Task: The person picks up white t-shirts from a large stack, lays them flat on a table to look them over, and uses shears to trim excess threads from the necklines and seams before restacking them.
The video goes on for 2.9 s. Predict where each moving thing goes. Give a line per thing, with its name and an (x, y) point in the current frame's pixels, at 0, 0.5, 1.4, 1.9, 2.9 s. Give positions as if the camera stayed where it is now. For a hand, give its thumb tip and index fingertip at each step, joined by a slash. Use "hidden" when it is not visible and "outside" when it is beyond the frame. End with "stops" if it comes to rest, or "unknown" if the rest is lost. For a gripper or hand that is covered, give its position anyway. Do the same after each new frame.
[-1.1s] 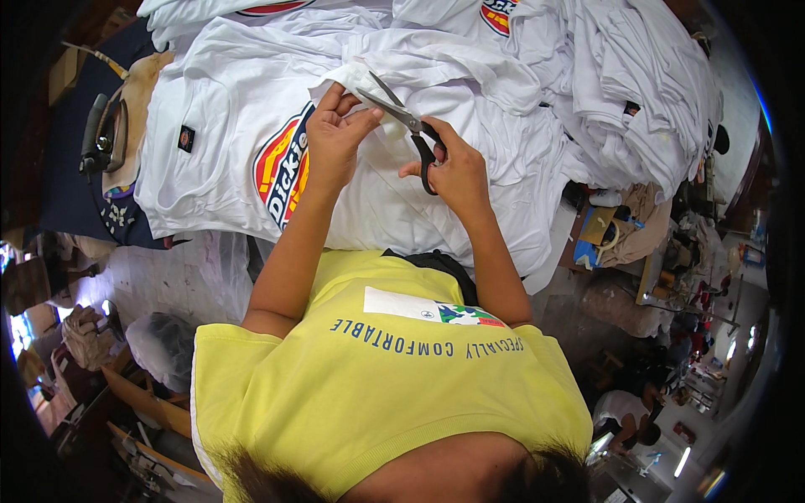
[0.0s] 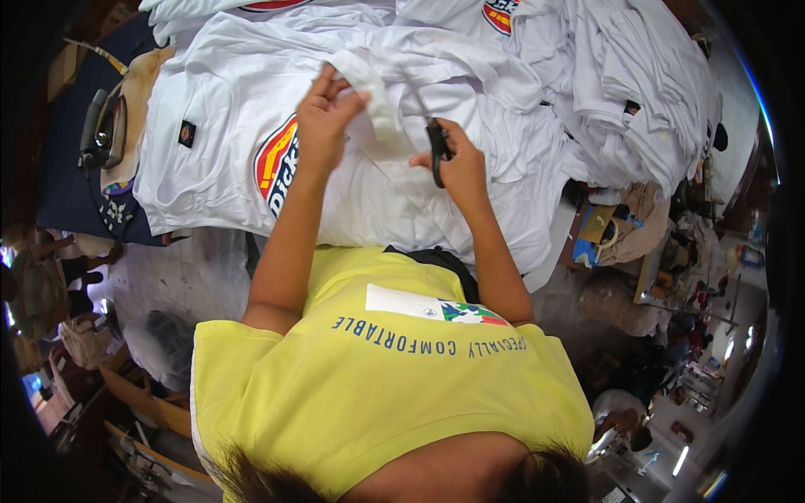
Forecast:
black-handled shears: (433, 130) (450, 186) (613, 295) (568, 243) (571, 274)
white Dickies t-shirt: (367, 113) (371, 119) (385, 133) (451, 169) (464, 172)
left hand: (365, 95)/(348, 63) (331, 108)/(340, 103) (309, 103)/(319, 101) (451, 140)/(451, 144) (418, 179)/(415, 176)
right hand: (415, 157)/(438, 124) (437, 202)/(459, 177) (602, 293)/(620, 285) (564, 246)/(574, 239) (516, 251)/(514, 240)

